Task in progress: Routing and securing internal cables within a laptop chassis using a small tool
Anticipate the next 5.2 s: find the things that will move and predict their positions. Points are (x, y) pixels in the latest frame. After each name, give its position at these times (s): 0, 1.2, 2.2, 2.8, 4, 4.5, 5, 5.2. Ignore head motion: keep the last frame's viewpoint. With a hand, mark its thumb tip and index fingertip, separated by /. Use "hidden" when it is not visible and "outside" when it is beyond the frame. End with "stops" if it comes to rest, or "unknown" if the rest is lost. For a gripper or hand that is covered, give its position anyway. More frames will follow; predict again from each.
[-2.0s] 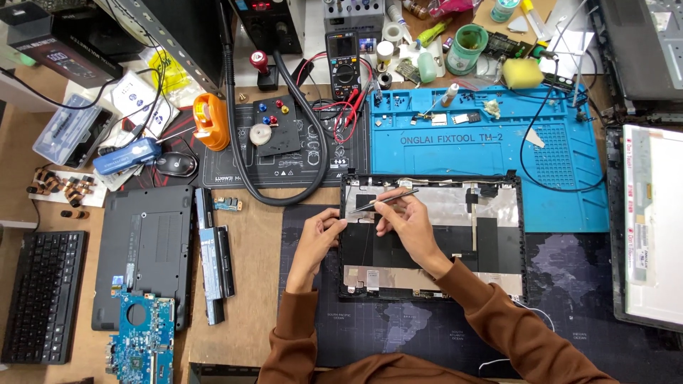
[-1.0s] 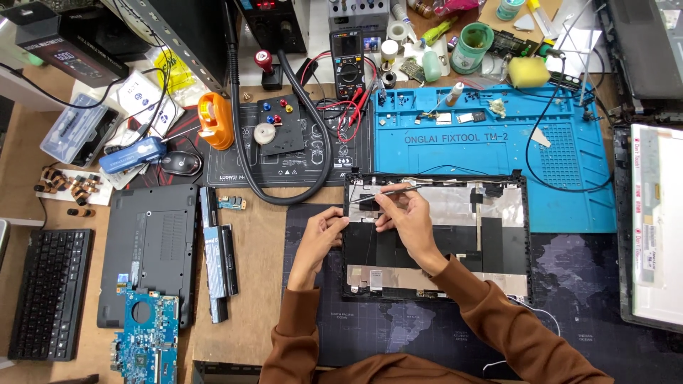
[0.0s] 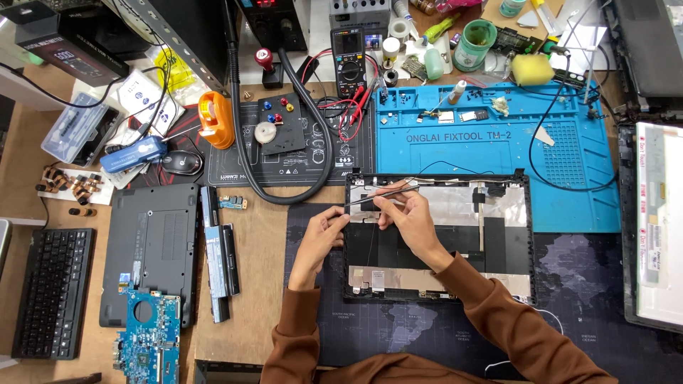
black laptop screen back cover with foil lining: (440, 237) (439, 236) (457, 243) stops
metal tweezers: (386, 194) (390, 190) (407, 188) stops
left hand: (349, 217)/(352, 217) (349, 215)/(347, 198) (318, 209)/(320, 196) (327, 206)/(325, 192) (348, 199)/(357, 195) (359, 212)/(361, 192) (365, 215)/(360, 193) (366, 213)/(360, 194)
right hand: (375, 198)/(375, 192) (383, 194)/(383, 187) (399, 194)/(398, 187) stops

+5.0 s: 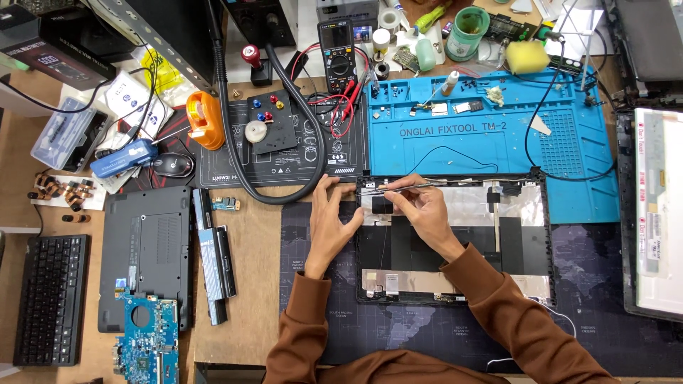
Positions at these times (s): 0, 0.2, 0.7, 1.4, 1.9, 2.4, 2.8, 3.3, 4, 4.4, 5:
metal tweezers: (399, 189) (400, 187) (399, 187) (399, 187) (405, 182) (444, 163) (454, 153) (386, 180) (389, 190) stops
left hand: (360, 212)/(354, 191) (361, 210)/(354, 192) (361, 206)/(355, 192) (360, 196)/(353, 192) (360, 194)/(355, 182) (361, 195)/(357, 183) (360, 194)/(359, 184) (359, 197)/(360, 184) (360, 196)/(354, 183) stops
right hand: (386, 194)/(385, 187) (389, 192)/(388, 186) (387, 192)/(386, 185) (387, 191)/(386, 185) (394, 186)/(392, 178) (442, 162)/(432, 157) (443, 157)/(426, 154) (382, 181)/(379, 176) (386, 190)/(378, 184) (386, 187)/(378, 182) (379, 192)/(375, 190)

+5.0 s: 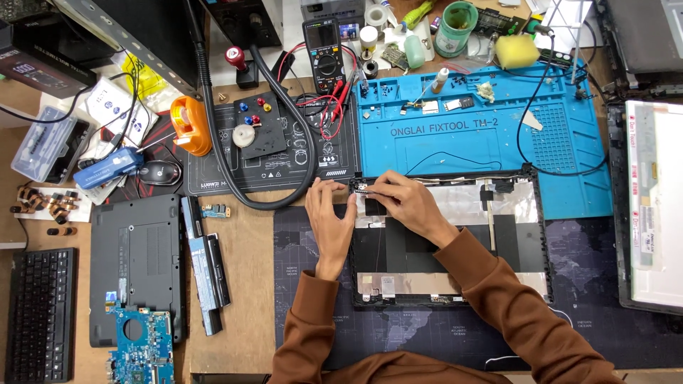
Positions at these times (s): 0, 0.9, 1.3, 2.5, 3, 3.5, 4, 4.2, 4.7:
metal tweezers: (378, 192) (381, 190) (382, 186) (372, 207) (370, 203) (382, 181) (370, 182) (365, 183) (365, 186)
right hand: (372, 194)/(367, 192) (375, 190)/(372, 183) (379, 188)/(373, 181) (373, 205)/(364, 197) (374, 202)/(364, 196) (377, 183)/(374, 177) (370, 185)/(366, 178) (363, 187)/(361, 181) (362, 188)/(358, 182)

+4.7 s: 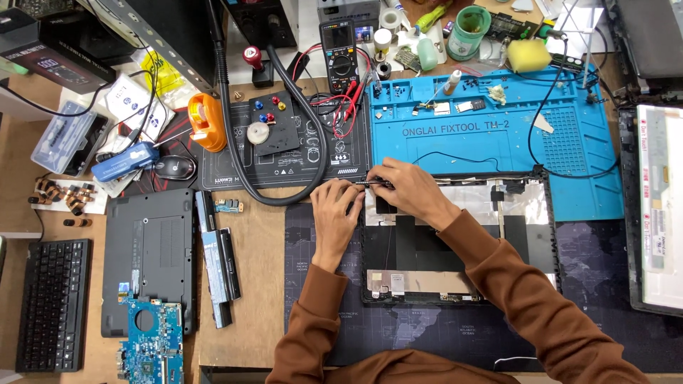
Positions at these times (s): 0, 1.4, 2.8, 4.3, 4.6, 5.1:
metal tweezers: (377, 183) (386, 175) (394, 178) (396, 183) (395, 177) (387, 170)
right hand: (375, 186)/(371, 180) (385, 182)/(380, 176) (392, 184)/(385, 175) (393, 190)/(389, 184) (388, 184)/(387, 178) (380, 181)/(387, 180)

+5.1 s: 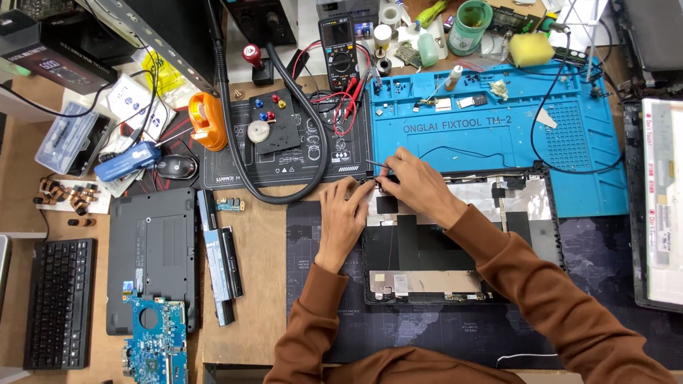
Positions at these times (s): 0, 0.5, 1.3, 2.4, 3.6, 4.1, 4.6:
metal tweezers: (388, 167) (389, 173) (394, 180) (394, 166) (397, 181) (390, 186) (384, 178)
right hand: (382, 179)/(389, 177) (385, 181)/(392, 180) (394, 183)/(395, 183) (390, 172)/(392, 164) (392, 182)/(392, 176) (382, 183)/(379, 176) (379, 185)/(374, 178)

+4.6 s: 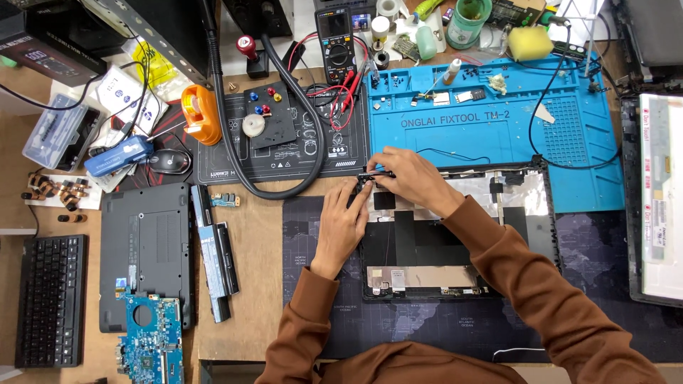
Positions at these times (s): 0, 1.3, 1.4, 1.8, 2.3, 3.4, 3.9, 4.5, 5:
metal tweezers: (381, 173) (374, 181) (380, 172) (390, 158) (397, 154) (398, 162) (393, 178) (393, 177) (399, 169)
thin black antenna cable: (425, 149) (419, 150) (425, 150) (452, 154) (466, 150) (435, 138) (430, 143) stops
right hand: (376, 180)/(371, 173) (372, 173)/(369, 172) (376, 171)/(371, 169) (380, 163)/(375, 156) (390, 158)/(387, 155) (403, 170)/(390, 162) (396, 180)/(390, 177) (398, 179)/(392, 179) (407, 175)/(397, 165)

